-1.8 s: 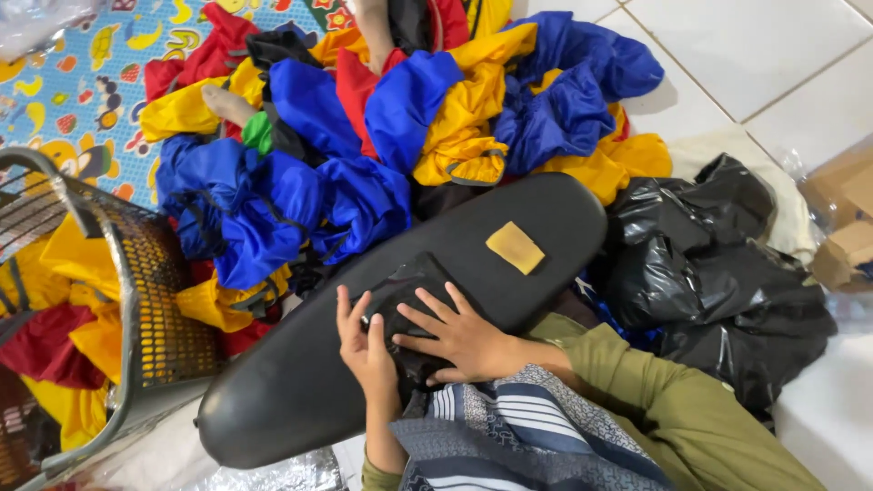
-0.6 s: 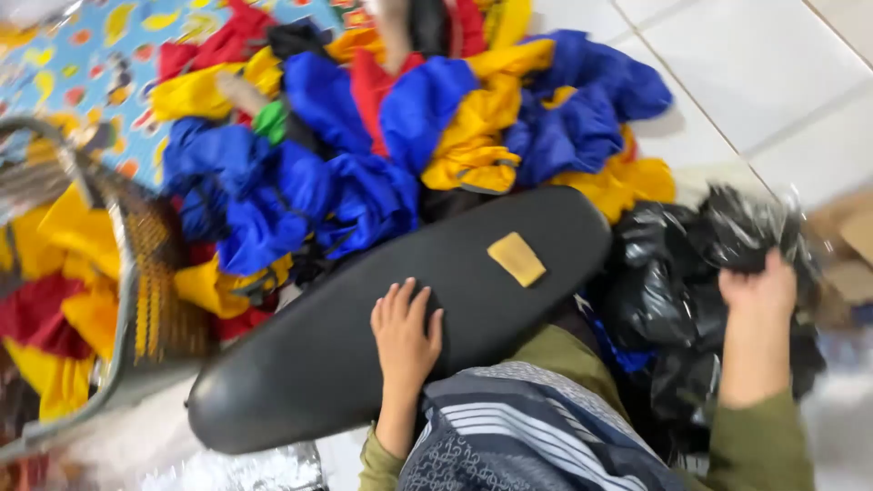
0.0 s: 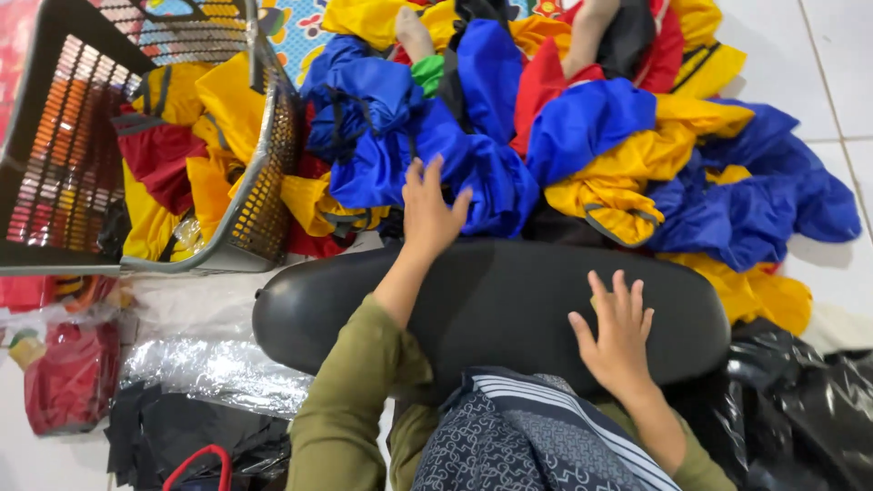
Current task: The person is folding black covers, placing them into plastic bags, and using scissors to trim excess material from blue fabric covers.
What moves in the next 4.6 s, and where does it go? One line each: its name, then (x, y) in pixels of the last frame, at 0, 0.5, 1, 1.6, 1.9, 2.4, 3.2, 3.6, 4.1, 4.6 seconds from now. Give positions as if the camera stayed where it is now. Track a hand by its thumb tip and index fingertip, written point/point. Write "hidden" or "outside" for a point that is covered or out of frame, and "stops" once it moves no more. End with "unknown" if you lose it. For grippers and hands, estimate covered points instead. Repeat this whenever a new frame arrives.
small yellow sponge pad: (596, 301) (575, 223) (571, 261) (576, 269) (579, 274) (552, 242) (577, 254) (587, 244) (642, 284) (713, 327)
blue fabric cover with black elastic: (450, 177) (474, 188) (500, 204) (538, 265) (525, 243) (541, 260) (536, 273) (535, 269) (502, 288) (502, 314)
left hand: (466, 200)/(435, 169) (515, 235)/(516, 214) (555, 242)/(549, 235) (499, 276)/(466, 245) (492, 278)/(483, 255) (499, 235)/(532, 207) (495, 234)/(509, 247) (483, 220)/(498, 234) (383, 293)/(405, 298) (286, 315)/(314, 313)
right hand: (576, 318)/(595, 274) (544, 207)/(541, 195) (551, 251)/(556, 256) (522, 365)/(519, 346) (549, 288)/(544, 248) (526, 241)/(530, 233) (567, 233)/(569, 258) (580, 228)/(575, 250) (615, 264)/(619, 264) (684, 347)/(678, 328)

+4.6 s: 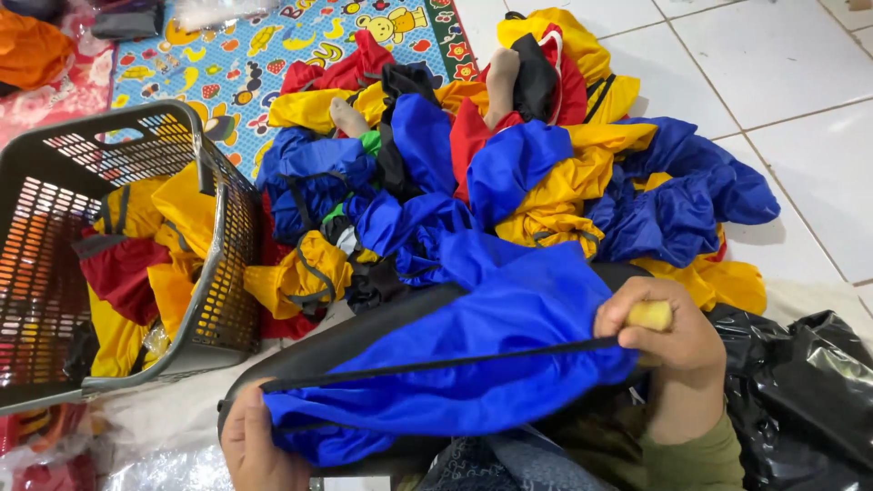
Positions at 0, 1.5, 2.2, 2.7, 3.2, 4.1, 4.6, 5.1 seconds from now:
small yellow sponge pad: (649, 315) hidden hidden outside outside hidden hidden hidden
blue fabric cover with black elastic: (477, 348) (474, 362) (463, 387) (436, 399) (416, 429) (445, 364) (455, 339) (452, 326)
left hand: (254, 392)/(283, 385) (395, 409)/(387, 398) (429, 423)/(420, 418) (371, 413)/(371, 407) (446, 374)/(427, 362) (433, 283)/(424, 290) (450, 242)/(441, 246) (446, 252)/(441, 244)
right hand: (616, 338)/(610, 322) (711, 376)/(714, 397) (654, 397)/(652, 398) (649, 392)/(648, 383) (757, 349)/(740, 347) (553, 274)/(551, 278) (547, 286)/(551, 283) (563, 241)/(558, 235)

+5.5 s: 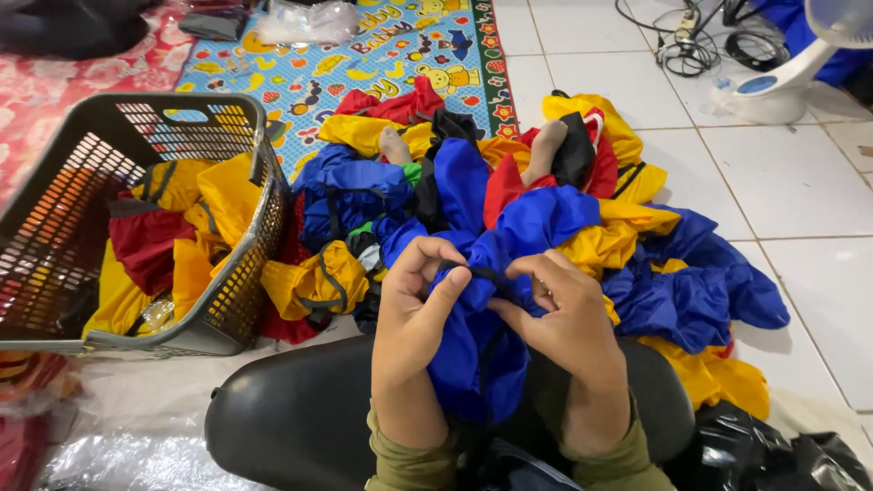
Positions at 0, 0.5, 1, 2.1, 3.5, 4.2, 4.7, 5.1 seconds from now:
blue fabric cover with black elastic: (477, 334) (487, 354) (480, 355) (469, 360) (457, 306) (472, 298) (495, 300) (494, 296)
black-handled scissors: hidden (608, 325) (596, 313) (599, 344) (600, 401) (665, 408) (594, 366) (599, 366)
left hand: (460, 266)/(456, 260) (429, 293)/(425, 279) (420, 287)/(420, 266) (512, 334)/(528, 302) (495, 271)/(499, 251) (552, 309)/(545, 296) (561, 316)/(555, 302) (567, 314)/(562, 301)
right hand: (498, 304)/(506, 277) (579, 336)/(585, 355) (571, 317)/(564, 348) (583, 328)/(546, 339) (603, 434)/(600, 400) (619, 420)/(660, 370) (567, 382)/(616, 356) (571, 385)/(615, 357)

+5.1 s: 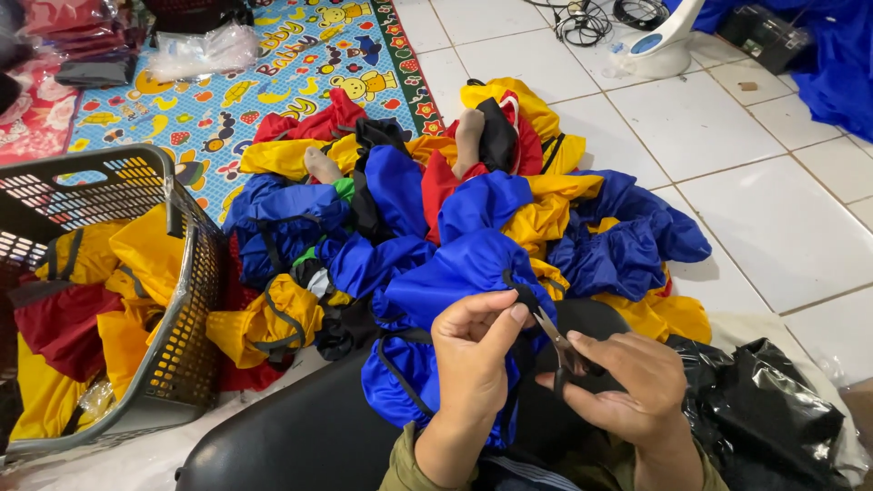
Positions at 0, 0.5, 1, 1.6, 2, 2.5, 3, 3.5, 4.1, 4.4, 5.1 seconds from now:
blue fabric cover with black elastic: (450, 307) (453, 306) (456, 309) (456, 313) (455, 315) (458, 313) (465, 313) (536, 351) (488, 367) (481, 366) (545, 390)
black-handled scissors: (562, 349) (562, 347) (564, 343) (569, 344) (570, 339) (569, 342) (570, 345) (669, 328) (573, 359) (580, 339) (660, 310)
left hand: (522, 308)/(515, 297) (529, 312)/(522, 299) (535, 313)/(530, 305) (541, 318)/(537, 311) (539, 317)/(537, 310) (542, 316)/(539, 312) (544, 314)/(540, 311) (521, 341)/(528, 331) (493, 320)/(499, 302) (482, 324)/(486, 306) (535, 357)/(522, 293)
right hand: (541, 373)/(574, 338) (539, 372)/(571, 338) (549, 360)/(579, 335) (539, 381)/(578, 338) (554, 358)/(588, 330) (553, 361)/(583, 336) (553, 364)/(584, 338) (617, 338)/(639, 306) (522, 365)/(551, 350) (540, 328)/(564, 325) (655, 333)/(642, 319)

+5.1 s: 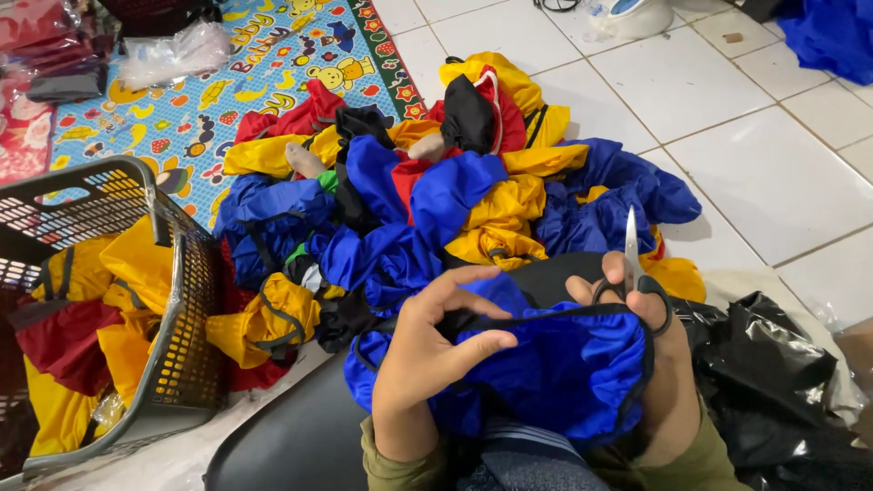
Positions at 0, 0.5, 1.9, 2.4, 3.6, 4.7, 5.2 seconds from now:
blue fabric cover with black elastic: (525, 366) (526, 363) (498, 345) (482, 335) (454, 338) (465, 342) (475, 343)
black-handled scissors: (633, 277) (629, 276) (649, 314) (578, 319) (597, 290) (603, 298) (618, 287)
left hand: (513, 334)/(497, 272) (498, 313)/(502, 282) (508, 307)/(497, 306) (471, 296)/(466, 302) (527, 341)/(537, 298) (420, 285)/(440, 288) (412, 286)/(430, 297)
right hand: (628, 301)/(617, 287) (625, 300)/(611, 287) (577, 316)/(603, 292) (538, 328)/(554, 286) (538, 319)/(549, 276) (567, 335)/(575, 304) (591, 324)/(593, 293)

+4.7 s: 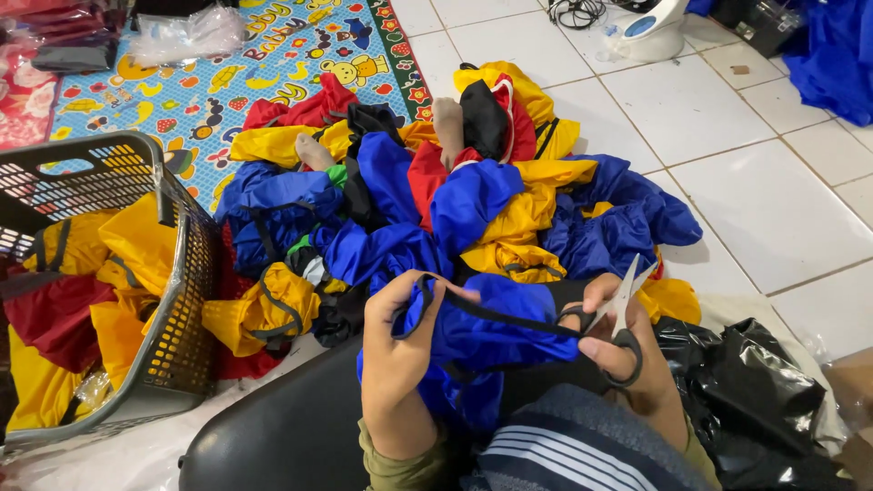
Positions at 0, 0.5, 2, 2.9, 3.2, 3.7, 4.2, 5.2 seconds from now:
blue fabric cover with black elastic: (480, 341) (490, 342) (434, 316) (430, 344) (413, 353) (416, 328) (480, 340) (451, 235)
black-handled scissors: (618, 307) (633, 297) (704, 357) (627, 443) hidden hidden hidden hidden
left hand: (443, 280)/(461, 285) (433, 282)/(450, 293) (341, 335)/(331, 342) (397, 343)/(375, 323) (379, 348)/(368, 335) (401, 351)/(392, 366) (301, 276)/(296, 316) (462, 244)/(452, 203)
right hand: (580, 341)/(589, 312) (604, 333)/(607, 302) (675, 388)/(722, 354) (620, 449)/(650, 442) (624, 430)/(616, 431) (434, 394)/(438, 350) (570, 249)/(559, 266) (484, 197)/(488, 232)

